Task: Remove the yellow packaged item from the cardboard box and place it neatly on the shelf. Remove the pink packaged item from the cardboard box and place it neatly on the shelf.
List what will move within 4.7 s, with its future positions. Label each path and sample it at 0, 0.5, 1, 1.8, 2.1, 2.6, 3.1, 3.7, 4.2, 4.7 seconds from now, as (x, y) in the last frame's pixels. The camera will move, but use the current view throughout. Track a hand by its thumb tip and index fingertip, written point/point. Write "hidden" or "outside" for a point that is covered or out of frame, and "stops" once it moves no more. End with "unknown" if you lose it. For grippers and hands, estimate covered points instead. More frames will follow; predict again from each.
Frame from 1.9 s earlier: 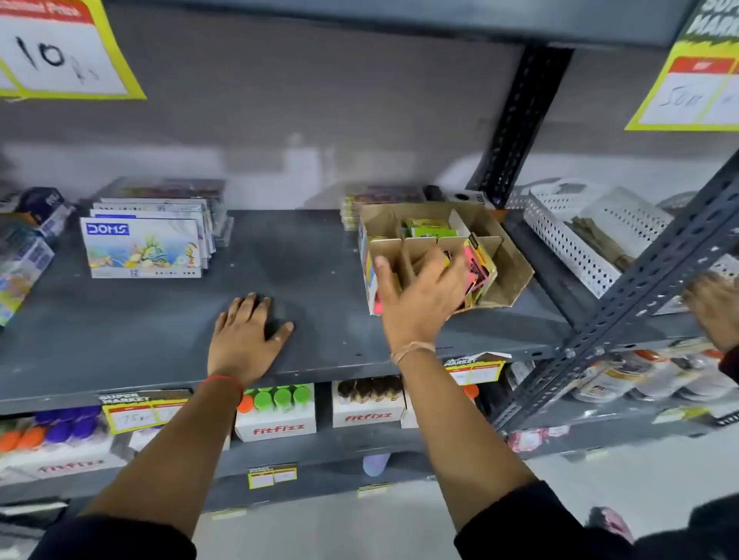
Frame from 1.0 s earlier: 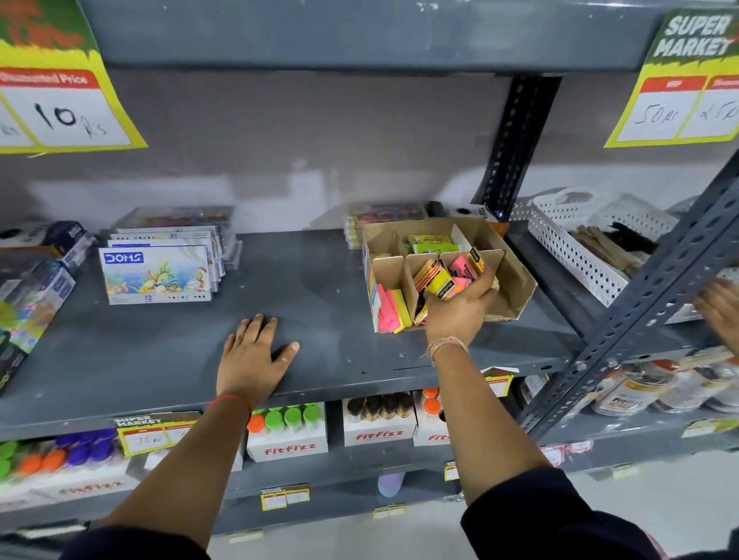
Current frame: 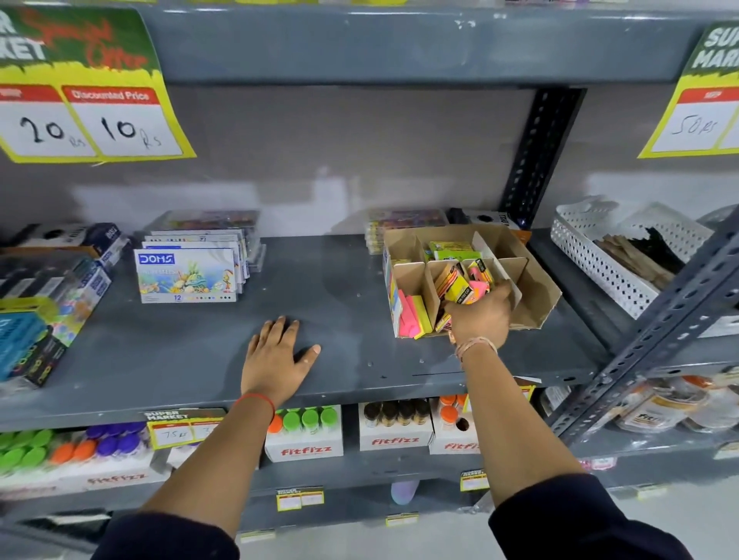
yellow sticky note packs: (456, 289) (471, 277) (328, 294) (342, 312) (339, 316) (334, 314) (330, 312) (316, 279) (275, 362) (281, 358)
pink sticky note packs: (477, 283) (489, 270) (348, 288) (345, 298) (344, 301) (320, 283) (320, 283) (320, 283) (320, 283) (327, 307)
orange sticky note packs: (447, 281) (460, 271) (316, 296) (330, 302) (316, 280) (272, 310) (280, 309) stops
left hand: (315, 343)/(296, 317) (311, 339)/(294, 315) (270, 333)/(260, 308) (269, 334)/(262, 309) (254, 336)/(246, 311) (245, 340)/(242, 313) (249, 337)/(246, 313) (242, 340)/(241, 318) stops
right hand: (447, 303)/(498, 286) (470, 292)/(512, 269) (325, 303)/(333, 292) (345, 328)/(322, 285) (318, 307)/(313, 272) (269, 330)/(273, 298) (343, 336)/(316, 289) (312, 312)/(313, 271) (270, 390)/(261, 349) (333, 329)/(339, 287)

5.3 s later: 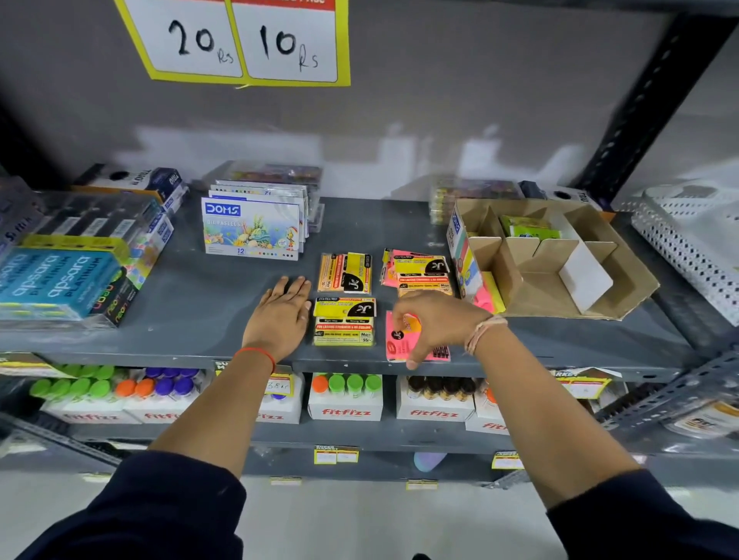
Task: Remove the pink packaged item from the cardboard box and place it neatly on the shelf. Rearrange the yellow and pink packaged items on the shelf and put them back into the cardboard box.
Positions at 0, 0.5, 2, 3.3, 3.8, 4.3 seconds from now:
pink sticky note packs: (410, 337) (411, 321) stops
right hand: (404, 366)/(396, 332) (425, 291)/(416, 256) (413, 293)/(401, 253) (398, 293)/(400, 252) (334, 337)/(333, 292) (338, 354)/(335, 308)

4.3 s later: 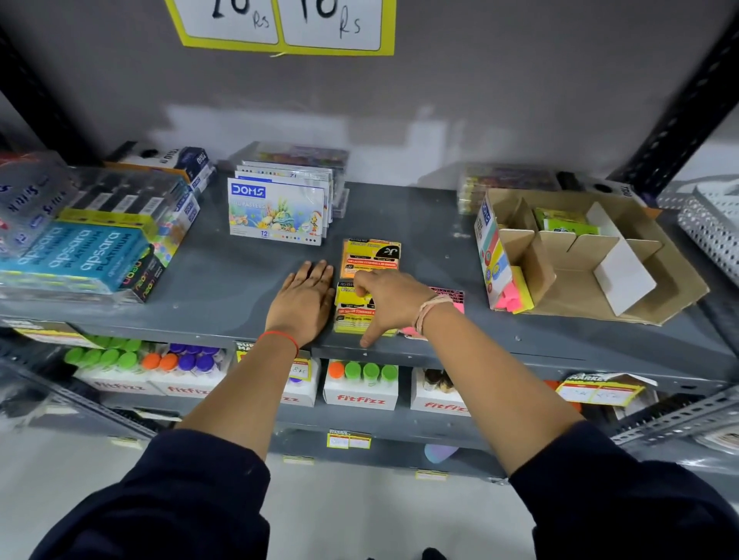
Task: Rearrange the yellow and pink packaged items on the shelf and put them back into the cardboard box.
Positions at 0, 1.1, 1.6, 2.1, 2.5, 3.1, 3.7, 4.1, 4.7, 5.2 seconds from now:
yellow sticky note packs: (358, 309) (436, 239) (578, 271) (563, 292) (590, 299) (590, 299) (590, 299) hidden hidden hidden
pink sticky note packs: (441, 307) (441, 307) (441, 307) (441, 307) (433, 314) (438, 295) (576, 270) (582, 289) stops
orange sticky note packs: (371, 257) (371, 257) (371, 257) (371, 257) (371, 257) (371, 257) (371, 257) (371, 257) (368, 260) (387, 266)
left hand: (329, 286)/(328, 261) (385, 305)/(379, 280) (384, 305)/(379, 279) (385, 304)/(380, 277) (388, 305)/(384, 280) (398, 304)/(395, 279) (437, 309)/(429, 284) (429, 308)/(421, 281) (374, 311)/(365, 285) (374, 308)/(366, 284)
right hand: (357, 343)/(357, 295) (422, 267)/(445, 221) (560, 269)/(594, 256) (574, 253)/(574, 273) (431, 345)/(427, 262) (436, 323)/(437, 250) (552, 259)/(590, 256) (571, 226)/(587, 235) (373, 289)/(375, 223) (393, 290)/(402, 245)

